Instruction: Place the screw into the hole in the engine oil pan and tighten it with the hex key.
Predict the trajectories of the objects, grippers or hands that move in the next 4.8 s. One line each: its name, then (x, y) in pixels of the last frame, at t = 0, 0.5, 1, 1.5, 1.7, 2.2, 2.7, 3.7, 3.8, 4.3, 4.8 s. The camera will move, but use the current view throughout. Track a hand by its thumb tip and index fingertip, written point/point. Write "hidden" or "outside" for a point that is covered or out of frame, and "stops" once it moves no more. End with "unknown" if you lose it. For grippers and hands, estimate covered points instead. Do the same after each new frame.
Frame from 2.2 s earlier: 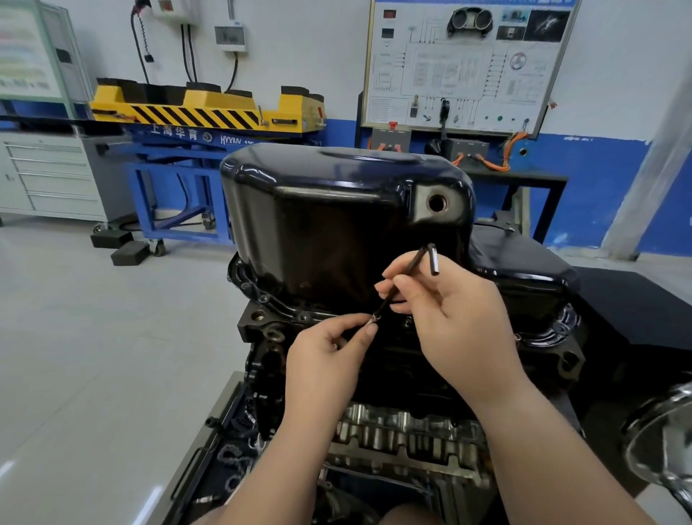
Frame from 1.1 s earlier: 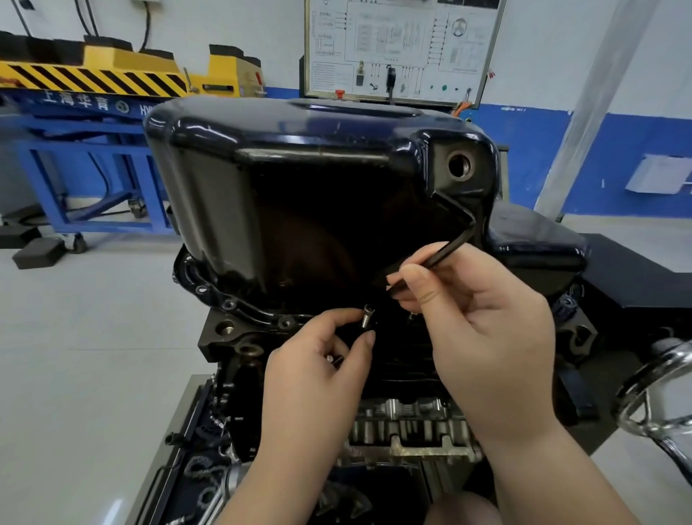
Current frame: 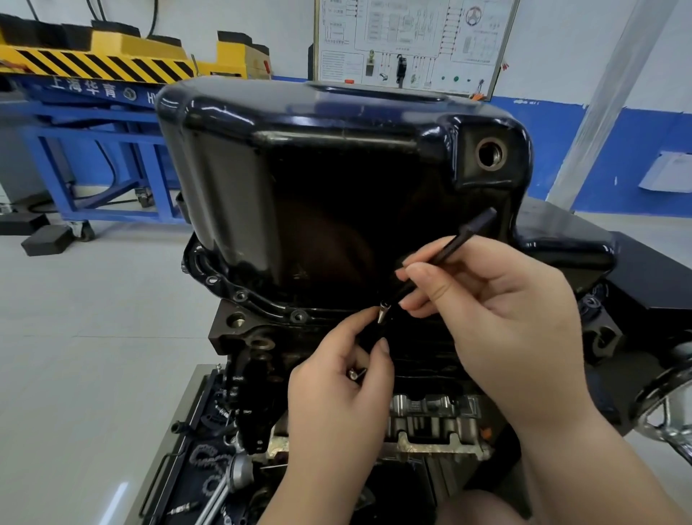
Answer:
black L-shaped hex key: (441, 257) (456, 251) (443, 253) (458, 245) (446, 239) (448, 240) (432, 249) (431, 251) (434, 249) (436, 246) (444, 256)
bunch of spare screws: (355, 375) (355, 373) (358, 367) (356, 334) (352, 333) (355, 335) (350, 330) (341, 319) (332, 312) (350, 315) (359, 330)
left hand: (388, 343)/(396, 314) (388, 340)/(395, 314) (396, 327)/(399, 304) (408, 298)/(414, 294) (404, 296)/(409, 291) (405, 299)/(411, 295) (398, 299)/(405, 292) (408, 297)/(411, 288) (403, 294)/(405, 285) (407, 292)/(414, 301) (420, 298)/(417, 305)
right hand: (410, 262)/(405, 265) (409, 261)/(405, 254) (402, 267)/(404, 274) (406, 262)/(408, 242) (443, 239)/(420, 213) (414, 247)/(439, 245) (410, 269)/(393, 246) (399, 272)/(398, 257) (390, 270)/(404, 264) (389, 268)/(387, 245) (386, 280)/(403, 279)

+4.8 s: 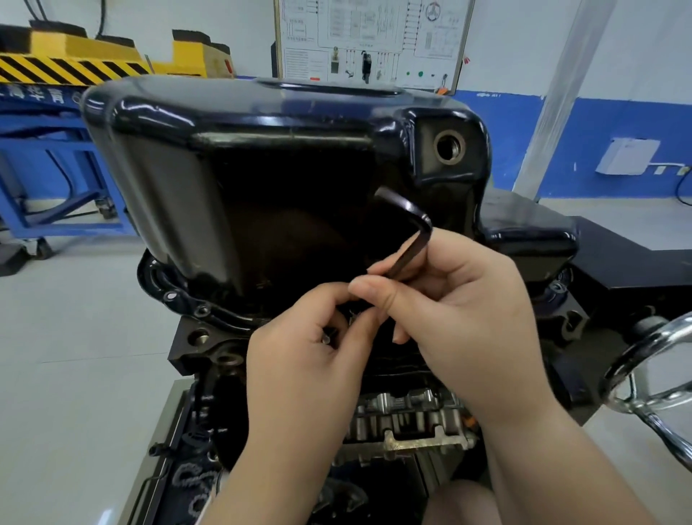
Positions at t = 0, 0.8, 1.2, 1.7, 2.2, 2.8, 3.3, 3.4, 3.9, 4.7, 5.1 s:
black L-shaped hex key: (408, 255) (404, 255) (411, 259) (390, 244) (366, 245) (371, 236) (384, 244) (382, 242) (364, 240) (384, 242) (375, 244)
bunch of spare screws: (328, 339) (325, 335) (329, 333) (322, 330) (304, 321) (310, 320) (316, 320) (315, 320) stops
left hand: (388, 300)/(385, 308) (375, 298)/(374, 321) (377, 297)/(382, 300) (377, 298)/(383, 296) (366, 295)/(375, 290) (374, 289)/(375, 291) stops
right hand: (349, 285)/(368, 282) (343, 282)/(362, 281) (384, 277)/(354, 239) (346, 268)/(375, 270) (346, 262)/(357, 258) (364, 259)/(337, 240) (352, 262)/(353, 247) (363, 263)/(338, 237) (357, 265)/(336, 243) (360, 268)/(359, 264) (364, 270)/(344, 250)

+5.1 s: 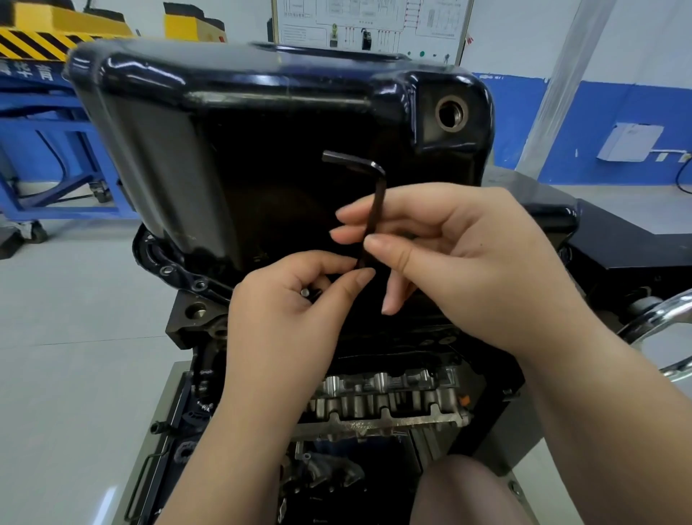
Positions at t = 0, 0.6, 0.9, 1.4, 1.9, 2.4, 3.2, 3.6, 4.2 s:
black L-shaped hex key: (374, 214) (378, 209) (379, 224) (388, 224) (386, 223) (378, 220) (407, 217) (413, 243) (421, 344)
bunch of spare screws: (308, 292) (311, 293) (311, 295) (311, 294) (310, 295) (310, 295) (249, 284) (357, 350) (378, 396)
left hand: (373, 266)/(375, 267) (375, 267)/(375, 266) (377, 269)/(374, 271) (378, 269)/(370, 287) (376, 275)/(379, 276) (372, 271)/(376, 269) (306, 239)/(322, 247) (343, 273)/(406, 304) (356, 292)/(418, 325)
right hand: (362, 241)/(342, 220) (361, 236)/(351, 224) (352, 240)/(355, 226) (339, 242)/(365, 244) (343, 246)/(379, 243) (349, 241)/(364, 240) (377, 224)/(385, 232) (399, 259)/(382, 280) (362, 367)/(373, 369)

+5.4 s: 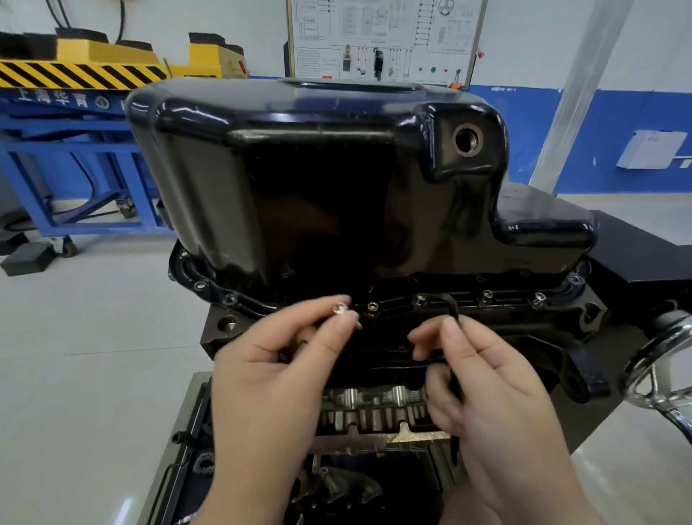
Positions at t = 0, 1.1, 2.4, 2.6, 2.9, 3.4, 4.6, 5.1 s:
black L-shaped hex key: (454, 373) (424, 350) (318, 215) (314, 210) (306, 214) (304, 227) (291, 245) (295, 227)
silver socket screw: (344, 312) (286, 302) (287, 307) (285, 304) (286, 305) (289, 302) (287, 306) (287, 311)
left hand: (359, 319)/(346, 291) (296, 303)/(286, 283) (298, 309)/(301, 316) (284, 303)/(292, 303) (286, 305)/(288, 291) (298, 302)/(302, 307) (300, 307)/(303, 313) (299, 310)/(304, 316)
right hand: (443, 329)/(405, 342) (454, 330)/(406, 324) (298, 218)/(294, 240) (295, 218)/(291, 237) (285, 221)/(284, 238) (278, 239)/(274, 241) (267, 269)/(270, 270) (280, 258)/(255, 253)

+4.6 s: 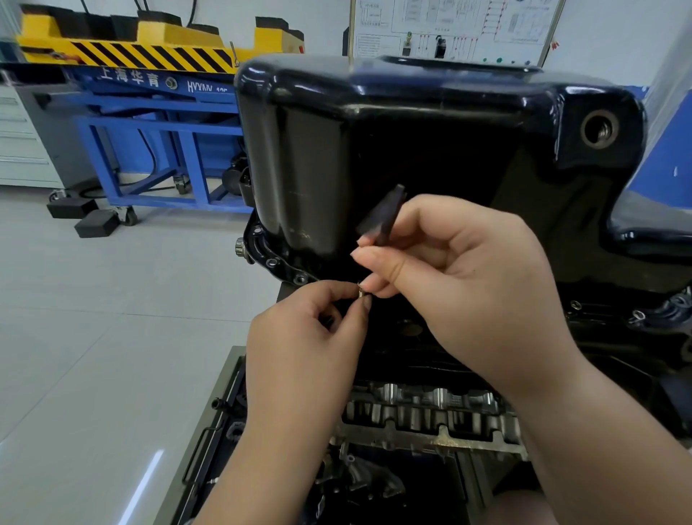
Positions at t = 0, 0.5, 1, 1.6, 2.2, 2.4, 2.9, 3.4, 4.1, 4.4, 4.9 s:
black L-shaped hex key: (385, 229) (391, 211) (396, 213) (366, 208) (372, 195) (378, 193) (393, 199) (391, 211) (397, 212) (385, 210) (389, 211)
bunch of spare screws: hidden hidden (323, 319) hidden hidden hidden (325, 300) stops
left hand: (374, 295)/(379, 301) (372, 298)/(378, 305) (381, 290)/(376, 287) (378, 273)/(383, 277) (377, 275)/(380, 279) (381, 273)/(380, 277) (382, 273)/(373, 284) (383, 275)/(377, 281) (385, 278)/(387, 277) (379, 278)/(382, 278) (379, 277)/(382, 283)
right hand: (357, 252)/(361, 254) (371, 242)/(347, 234) (350, 245)/(379, 257) (377, 224)/(349, 201) (360, 207)/(316, 185) (358, 205)/(346, 204) (371, 216)/(360, 212) (341, 237)/(393, 244) (346, 242)/(366, 242) (368, 241)/(341, 215) (352, 235)/(360, 229)

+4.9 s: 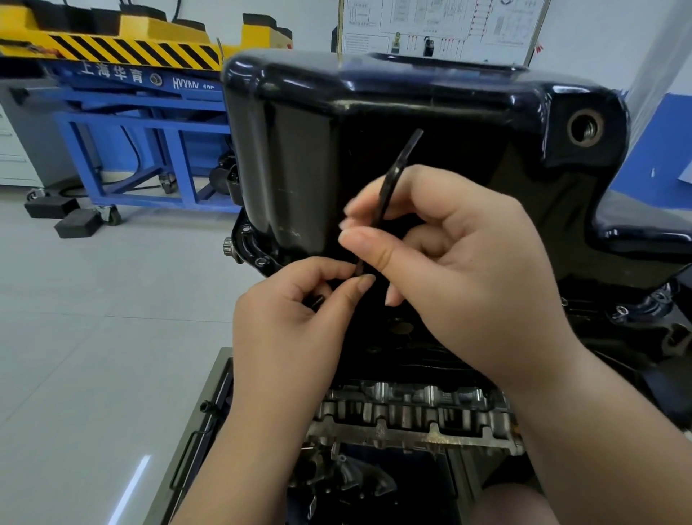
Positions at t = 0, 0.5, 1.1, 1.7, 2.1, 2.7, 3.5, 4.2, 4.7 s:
black L-shaped hex key: (379, 208) (384, 210) (378, 211) (386, 217) (384, 227) (366, 224) (370, 209) (379, 208) (378, 223)
left hand: (370, 275)/(373, 281) (374, 277)/(374, 286) (373, 276)/(370, 282) (370, 281)/(370, 292) (371, 280)/(373, 286) (368, 281)/(369, 286) (370, 272)/(369, 262) (376, 266)/(373, 263) (382, 274)/(365, 291)
right hand: (343, 232)/(351, 226) (332, 241)/(380, 247) (340, 232)/(380, 238) (337, 230)/(375, 250) (362, 243)/(329, 228) (365, 234)/(333, 211) (368, 218)/(338, 190) (356, 226)/(347, 208) (334, 246)/(375, 251)

